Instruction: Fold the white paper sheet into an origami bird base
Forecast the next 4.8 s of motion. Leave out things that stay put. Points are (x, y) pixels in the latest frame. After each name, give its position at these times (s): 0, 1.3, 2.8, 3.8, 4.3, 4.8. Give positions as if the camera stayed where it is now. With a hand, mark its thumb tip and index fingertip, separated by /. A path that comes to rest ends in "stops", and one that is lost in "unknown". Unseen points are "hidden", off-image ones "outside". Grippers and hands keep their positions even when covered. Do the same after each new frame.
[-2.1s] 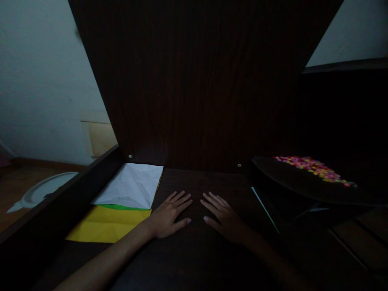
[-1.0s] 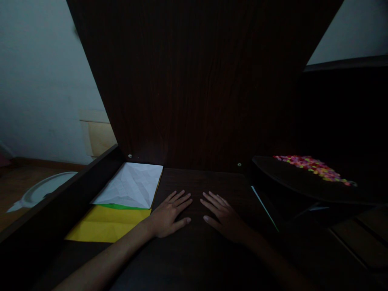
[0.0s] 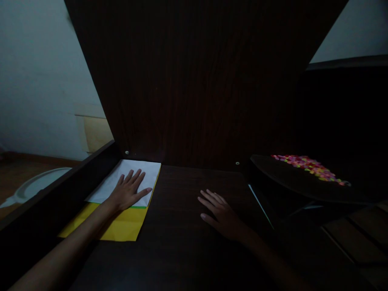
left hand: (149, 190)/(144, 174) (151, 194)/(144, 175) (153, 196)/(144, 181) (150, 207)/(148, 183) (148, 203)/(146, 184) unknown

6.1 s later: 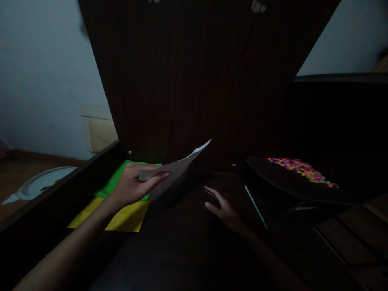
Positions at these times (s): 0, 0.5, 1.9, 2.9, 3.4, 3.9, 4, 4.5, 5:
white square paper sheet: (173, 171) (193, 206) (196, 195) (195, 201) stops
left hand: (162, 176)/(166, 176) (181, 183)/(179, 182) (183, 200)/(177, 186) (187, 219)/(187, 196) (190, 223)/(186, 196) (195, 213)/(193, 187) (195, 210)/(192, 185) (191, 200)/(187, 180) (186, 192)/(188, 180)
right hand: (206, 204)/(204, 187) (213, 201)/(207, 199) (210, 201)/(212, 193) (200, 217)/(197, 196) (201, 221)/(199, 192) (196, 217)/(194, 191) (195, 217)/(194, 191) (196, 216)/(190, 199) (193, 224)/(185, 207)

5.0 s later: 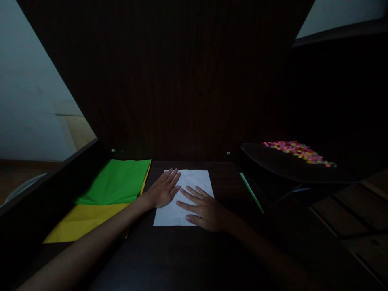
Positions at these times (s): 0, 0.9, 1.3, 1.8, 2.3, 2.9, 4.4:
left hand: (179, 188)/(181, 174) (188, 208)/(185, 185) (184, 221)/(191, 199) (182, 228)/(189, 202) unknown
right hand: (187, 220)/(178, 203) (191, 198)/(188, 183) (192, 193)/(193, 178) (196, 186)/(198, 174) (201, 184)/(200, 174) (208, 184)/(205, 174) (188, 208)/(188, 187)

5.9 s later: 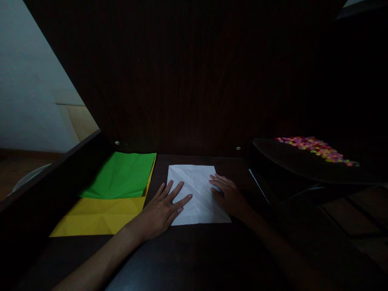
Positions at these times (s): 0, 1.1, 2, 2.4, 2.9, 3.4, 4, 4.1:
white square paper sheet: (194, 192) (194, 193) (193, 193) (194, 191) (194, 192) (189, 184) (187, 178) (189, 179)
left hand: (181, 210)/(192, 196) (180, 207)/(183, 190) (171, 192)/(171, 186) (172, 187)/(168, 175) (177, 197)/(177, 183) (173, 194)/(174, 176) (171, 191)/(169, 174) (170, 192)/(170, 175)
right hand: (212, 188)/(207, 183) (206, 194)/(205, 182) (207, 194)/(206, 181) (207, 194)/(206, 181) (206, 194)/(205, 181) (211, 186)/(215, 170) (214, 184)/(210, 176) (216, 182)/(213, 174)

